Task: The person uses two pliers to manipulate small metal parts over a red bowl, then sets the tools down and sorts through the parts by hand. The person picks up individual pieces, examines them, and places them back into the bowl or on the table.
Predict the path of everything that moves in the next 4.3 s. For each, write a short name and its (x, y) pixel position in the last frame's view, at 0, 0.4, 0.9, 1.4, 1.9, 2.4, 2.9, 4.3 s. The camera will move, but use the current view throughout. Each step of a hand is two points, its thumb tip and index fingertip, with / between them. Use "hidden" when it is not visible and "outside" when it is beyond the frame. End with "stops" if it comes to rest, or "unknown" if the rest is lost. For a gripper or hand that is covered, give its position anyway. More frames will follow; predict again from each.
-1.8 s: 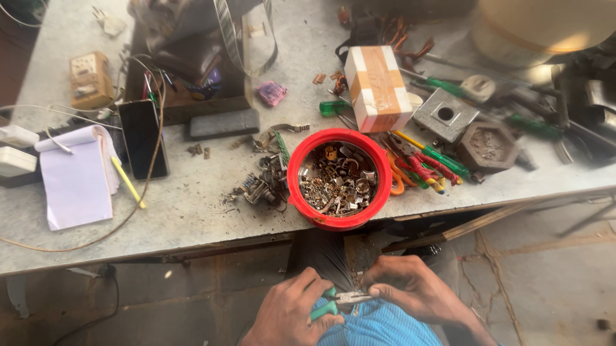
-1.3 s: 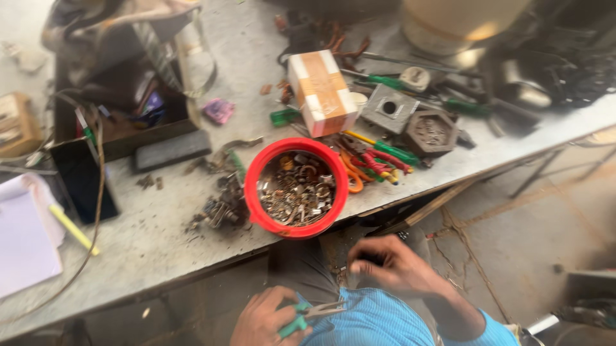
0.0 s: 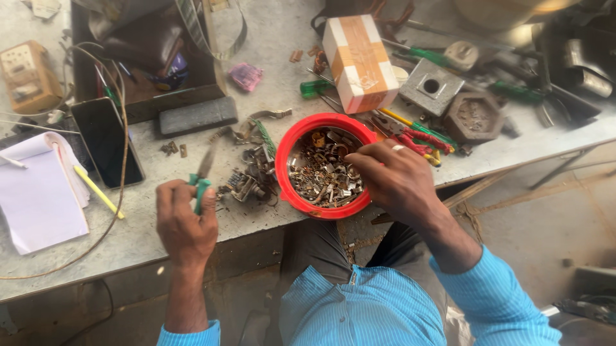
left hand: (211, 187)/(200, 194) (209, 188)/(196, 193) (210, 185)/(195, 194) (209, 191)/(196, 193) (200, 194)/(189, 198) (198, 189)/(186, 193) (255, 259)/(257, 254) (243, 240)/(250, 233)
right hand: (358, 171)/(352, 158) (324, 161)/(326, 154) (351, 174)/(350, 164) (373, 165)/(364, 156) (364, 210)/(362, 212) (364, 175)/(365, 169) (337, 233)/(335, 231) (345, 170)/(337, 160)

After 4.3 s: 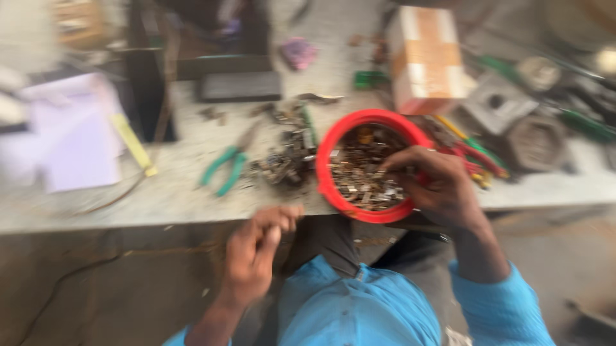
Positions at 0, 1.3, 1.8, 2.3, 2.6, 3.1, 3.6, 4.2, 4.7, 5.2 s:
small brass-coloured metal part: hidden (359, 259) (356, 254) (357, 257) (355, 257) (352, 250) (350, 247) (349, 249) (343, 250) (331, 242)
left hand: (276, 227)/(283, 222) (358, 270)/(354, 257) (354, 261)/(350, 248) (355, 265)/(352, 252) (353, 264)/(350, 253) (349, 257)/(346, 246) (347, 254)/(345, 244) (346, 257)/(344, 246) (342, 255)/(338, 246) (327, 249)/(323, 241)
right hand: (394, 177)/(389, 166) (364, 261)/(364, 251) (360, 258)/(362, 249) (360, 264)/(360, 250) (358, 266)/(359, 250) (358, 254)/(355, 242) (357, 247)/(348, 244) (357, 247)/(346, 247) (348, 257)/(349, 246) (335, 246)/(337, 227)

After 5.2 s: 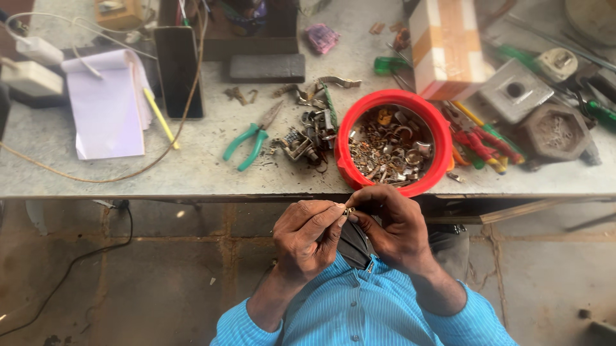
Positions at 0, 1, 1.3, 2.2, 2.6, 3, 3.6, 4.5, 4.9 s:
small brass-coloured metal part: (348, 211) (290, 199) (304, 206) (231, 164) (228, 158) (232, 157) (246, 166) (255, 170) (259, 171)
left hand: (344, 217)/(341, 208) (288, 203)/(288, 197) (300, 211)/(299, 205) (232, 165)/(229, 161) (229, 162)/(225, 157) (232, 161)/(230, 155) (242, 172)/(250, 162) (252, 172)/(261, 165) (256, 174)/(260, 164)
right hand: (351, 216)/(354, 198) (350, 237)/(351, 229) (398, 189)/(409, 187) (347, 205)/(349, 200) (259, 104)/(261, 108) (250, 119)/(247, 115) (249, 174)/(248, 165) (261, 181)/(259, 165) (264, 181)/(264, 168)

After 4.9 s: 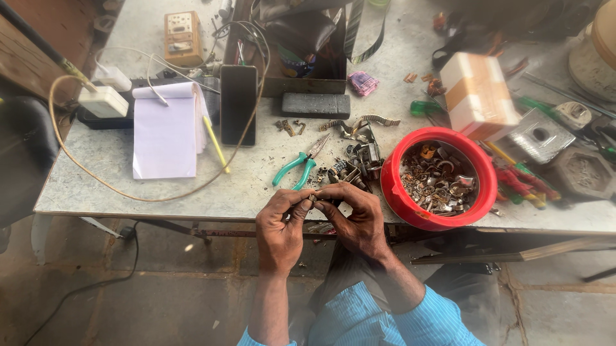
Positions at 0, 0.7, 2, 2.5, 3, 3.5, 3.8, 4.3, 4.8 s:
right hand: (317, 209)/(318, 195) (322, 205)/(321, 200) (322, 214)/(320, 202) (326, 215)/(324, 203) (318, 211)/(319, 200) (313, 196)/(310, 188) (316, 198)/(310, 190) (322, 198)/(314, 191) (324, 191)/(313, 188)

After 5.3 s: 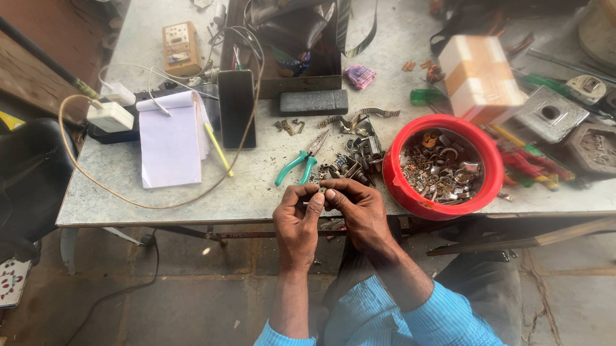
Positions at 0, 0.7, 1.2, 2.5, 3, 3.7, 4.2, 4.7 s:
small brass-coloured metal part: (322, 190) (322, 199) (321, 194) (297, 201) hidden hidden hidden hidden
left hand: (322, 196)/(321, 192) (321, 207)/(317, 201) (323, 200)/(319, 186) (290, 201)/(286, 189) (267, 199)/(265, 187) unknown
right hand: (329, 193)/(323, 184) (330, 204)/(327, 196) (328, 198)/(325, 192) (410, 256)/(411, 248) (567, 223)/(577, 222) outside outside outside

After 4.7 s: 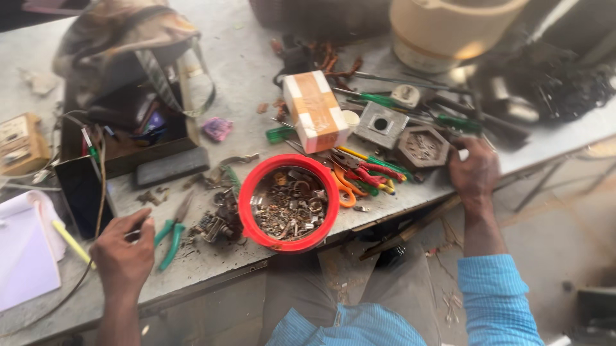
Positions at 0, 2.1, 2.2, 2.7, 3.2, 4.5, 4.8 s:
left hand: (149, 220)/(145, 208) (199, 216)/(189, 199) (228, 218)/(220, 199) (259, 206)/(258, 209) (270, 213)/(265, 219) (273, 210)/(267, 213) (267, 212)/(271, 208)
right hand: (449, 145)/(453, 139) (465, 144)/(468, 149) (471, 145)/(472, 150) (474, 146)/(469, 142) (473, 147)/(465, 147) stops

